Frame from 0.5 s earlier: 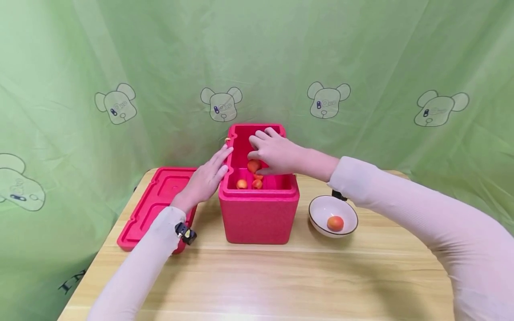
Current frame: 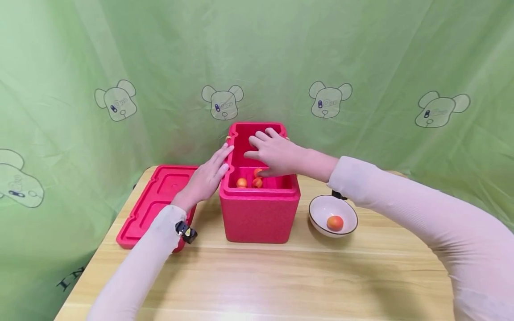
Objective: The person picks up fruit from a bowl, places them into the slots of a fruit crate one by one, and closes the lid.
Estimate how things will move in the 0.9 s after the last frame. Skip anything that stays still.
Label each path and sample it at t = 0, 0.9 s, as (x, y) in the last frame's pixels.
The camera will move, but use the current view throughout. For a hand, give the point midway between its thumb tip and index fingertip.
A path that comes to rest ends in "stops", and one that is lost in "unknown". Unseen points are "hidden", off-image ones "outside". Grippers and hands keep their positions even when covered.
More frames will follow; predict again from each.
right hand: (265, 168) (284, 158)

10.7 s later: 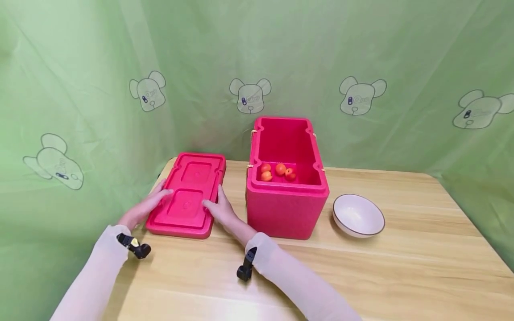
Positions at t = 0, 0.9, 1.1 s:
red foam box lid: (190, 192) (191, 128) (215, 117)
left hand: (182, 183) (175, 126) (196, 112)
right hand: (226, 190) (235, 135) (261, 120)

